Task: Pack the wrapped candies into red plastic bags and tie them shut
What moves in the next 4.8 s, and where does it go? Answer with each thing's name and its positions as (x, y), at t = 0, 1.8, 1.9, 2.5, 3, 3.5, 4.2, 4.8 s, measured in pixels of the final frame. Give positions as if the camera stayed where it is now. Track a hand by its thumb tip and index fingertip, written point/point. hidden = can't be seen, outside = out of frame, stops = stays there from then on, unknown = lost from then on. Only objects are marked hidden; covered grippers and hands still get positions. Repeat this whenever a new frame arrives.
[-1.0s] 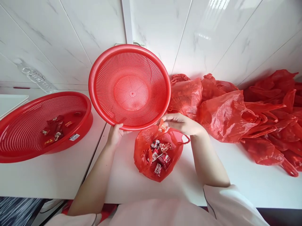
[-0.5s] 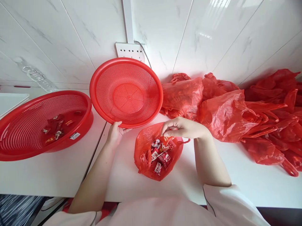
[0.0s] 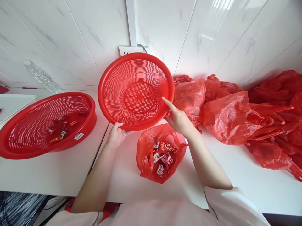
small red plastic colander: (136, 92) hidden hidden hidden (133, 106) stops
large red plastic colander: (48, 126) (37, 165) (26, 180) (42, 138) (40, 133) stops
red plastic bag: (160, 154) (160, 154) (160, 154) (160, 154) (160, 154) (161, 158) (168, 147) (164, 155)
right hand: (167, 118)/(163, 99) (131, 146)/(132, 134) (109, 162)/(109, 148) (84, 144)/(81, 131) (166, 140)/(161, 131) (195, 141)/(192, 130) (219, 101)/(214, 96) (182, 133)/(166, 130)

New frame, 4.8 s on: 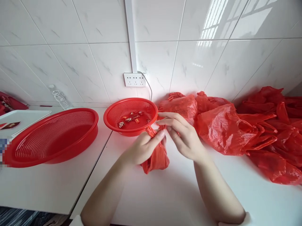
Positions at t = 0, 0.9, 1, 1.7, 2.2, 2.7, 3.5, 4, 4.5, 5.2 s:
red plastic bag: (156, 154) (145, 155) (146, 155) (157, 148) (156, 145) (163, 138) (169, 147) outside outside hidden
large red plastic supply bag: (223, 129) (223, 129) (223, 129) (223, 129) (223, 129) (223, 129) (223, 129) (223, 129) (227, 127) (241, 130)
left hand: (165, 135)/(168, 148) (153, 126)/(157, 130) (154, 140)/(157, 140) (149, 129)/(157, 128) (137, 132)/(139, 134) (131, 135)/(130, 136) (141, 134)/(137, 135) stops
right hand: (169, 133)/(155, 129) (165, 144)/(161, 145) (163, 149)/(159, 147) (164, 125)/(161, 123) (182, 125)/(181, 124) (195, 125)/(193, 125) (176, 140)/(173, 141) outside (255, 126)/(253, 121) (269, 111)/(261, 106)

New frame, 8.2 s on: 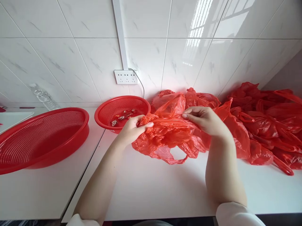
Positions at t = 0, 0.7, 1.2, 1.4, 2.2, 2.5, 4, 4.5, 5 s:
small red plastic colander: (122, 114) (122, 114) (122, 114) (122, 114) (122, 114) (122, 114) (122, 114) (126, 117) (130, 103)
red plastic bag: (163, 138) (152, 121) (156, 145) (161, 148) (155, 148) (154, 157) (143, 153) (147, 157) (151, 155)
crumpled bundle of red bags: (177, 129) (191, 126) stops
left hand: (153, 123)/(151, 124) (134, 109)/(141, 114) (148, 130)/(151, 131) (150, 131)/(153, 133) (136, 150)/(131, 157) (148, 152)/(147, 160) (131, 161)/(138, 144) (122, 125)/(129, 132) (128, 136)/(130, 135)
right hand: (183, 117)/(182, 119) (188, 112)/(184, 111) (155, 132)/(151, 130) (151, 139)/(141, 123) (170, 141)/(169, 137) (158, 142)/(157, 146) unknown

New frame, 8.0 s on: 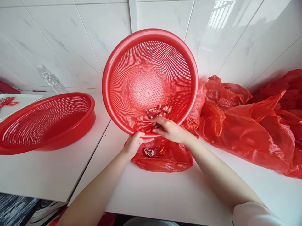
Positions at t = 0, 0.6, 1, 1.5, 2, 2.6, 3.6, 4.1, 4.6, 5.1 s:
small red plastic colander: (150, 83) (141, 84) (151, 85) (150, 88) (152, 84) (148, 81) (150, 78) (154, 79) (152, 80) (145, 78)
dark red candy with white label: (158, 126) (160, 127) (164, 151) stops
red and gold wrapped candy: hidden hidden hidden (160, 127) (157, 126) (150, 155) (150, 155) hidden hidden hidden
small red and white candy: hidden hidden hidden hidden hidden hidden (162, 128) (154, 157) stops
red and white wrapped candy: hidden hidden hidden hidden hidden hidden hidden (158, 116) (160, 121) (157, 152)
left hand: (146, 132)/(150, 125) (142, 130)/(146, 125) (146, 133)/(149, 130) (145, 133)/(150, 130) (145, 133)/(150, 130) (144, 132)/(148, 127) (144, 132)/(149, 128) (146, 133)/(150, 130) (145, 133)/(149, 127) (142, 130)/(145, 129)
right hand: (154, 130)/(149, 122) (162, 133)/(150, 120) (162, 123)/(155, 120) (159, 129)/(155, 130) (157, 130)/(149, 123) (160, 124)/(153, 122) (161, 122)/(154, 123) (163, 124)/(156, 116) (162, 118)/(156, 118) (162, 124)/(156, 123)

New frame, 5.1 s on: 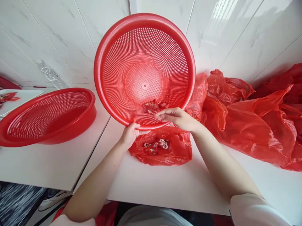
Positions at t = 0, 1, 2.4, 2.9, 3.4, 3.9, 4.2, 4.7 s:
small red plastic colander: (144, 72) (155, 72) (154, 76) (146, 76) (133, 59) (129, 96) (129, 98) (130, 100)
red candy with round label: hidden (162, 122) (157, 159) stops
red patterned wrapped candy: hidden (149, 117) (156, 118) hidden hidden hidden hidden hidden
left hand: (141, 124)/(144, 123) (143, 126)/(145, 126) (143, 126)/(147, 123) (138, 122)/(141, 125) (136, 119)/(141, 120) (122, 116)/(126, 116) (122, 113)/(127, 115) (130, 139)/(120, 144)
right hand: (161, 117)/(155, 117) (160, 118)/(155, 117) (158, 127)/(154, 120) (168, 126)/(161, 116) (165, 110)/(167, 103) (167, 117)/(163, 104) (168, 120)/(165, 116) (170, 133)/(164, 130)

